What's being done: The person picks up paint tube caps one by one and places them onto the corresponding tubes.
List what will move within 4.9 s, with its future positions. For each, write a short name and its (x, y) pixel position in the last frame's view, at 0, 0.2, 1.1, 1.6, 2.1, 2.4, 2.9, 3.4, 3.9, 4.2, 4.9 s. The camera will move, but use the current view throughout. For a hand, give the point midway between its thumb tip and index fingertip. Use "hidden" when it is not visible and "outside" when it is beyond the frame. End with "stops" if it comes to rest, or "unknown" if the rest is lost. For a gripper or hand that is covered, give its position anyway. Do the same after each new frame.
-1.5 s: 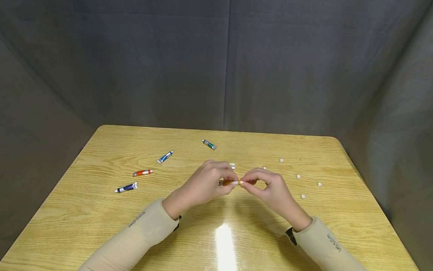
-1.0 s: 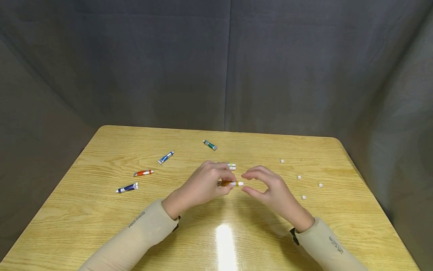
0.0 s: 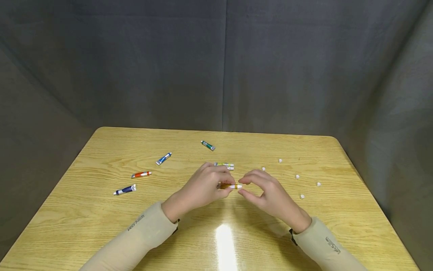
ochre paint tube: (229, 186) (229, 186) (230, 185) (230, 184) (230, 177) (228, 173) stops
small white tube cap: (239, 187) (239, 187) (240, 185) (240, 185) (240, 177) (237, 173) (234, 170) (233, 171) stops
left hand: (233, 184) (232, 184) (234, 184) (235, 184) (234, 176) (232, 171) (229, 169) stops
right hand: (239, 184) (239, 184) (240, 184) (240, 184) (245, 178) (252, 169) (260, 161) (262, 162) (260, 166) (259, 169) (260, 170)

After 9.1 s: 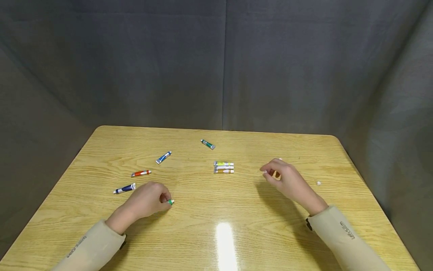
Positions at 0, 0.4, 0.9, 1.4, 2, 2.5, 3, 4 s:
light green paint tube: (168, 202) (175, 191) (192, 180) (209, 178) (217, 179) stops
small white tube cap: (264, 172) (261, 172) (258, 172) (249, 173) (237, 179) (232, 179) stops
left hand: (174, 200) (182, 189) (200, 180) (216, 177) (224, 178) stops
right hand: (260, 171) (258, 172) (255, 171) (247, 172) (237, 177) (232, 178) stops

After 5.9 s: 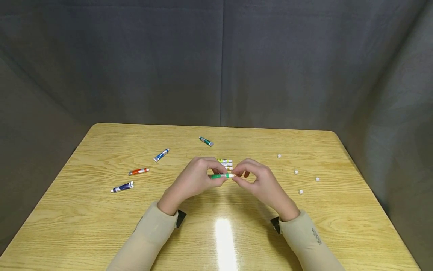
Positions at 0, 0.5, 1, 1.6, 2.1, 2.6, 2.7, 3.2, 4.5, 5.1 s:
light green paint tube: (219, 176) (220, 177) (220, 177) (221, 177) (221, 177) (222, 178) (223, 178) (223, 179) (227, 171) (227, 171)
right hand: (232, 174) (232, 175) (233, 176) (232, 176) (233, 176) (234, 177) (234, 177) (233, 178) (283, 174) (294, 188)

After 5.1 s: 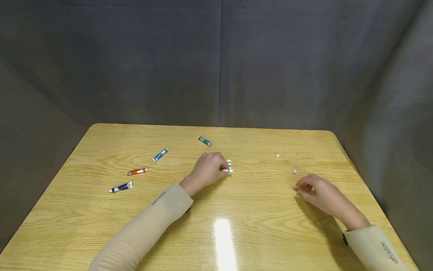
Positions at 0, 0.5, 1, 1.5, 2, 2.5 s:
small white tube cap: (299, 191) (298, 193) (298, 194) (298, 194) (294, 190) (287, 181)
left hand: (229, 171) (227, 172) (227, 173) (227, 172) (225, 169) (208, 162)
right hand: (293, 187) (292, 191) (291, 192) (291, 191) (288, 188) (282, 180)

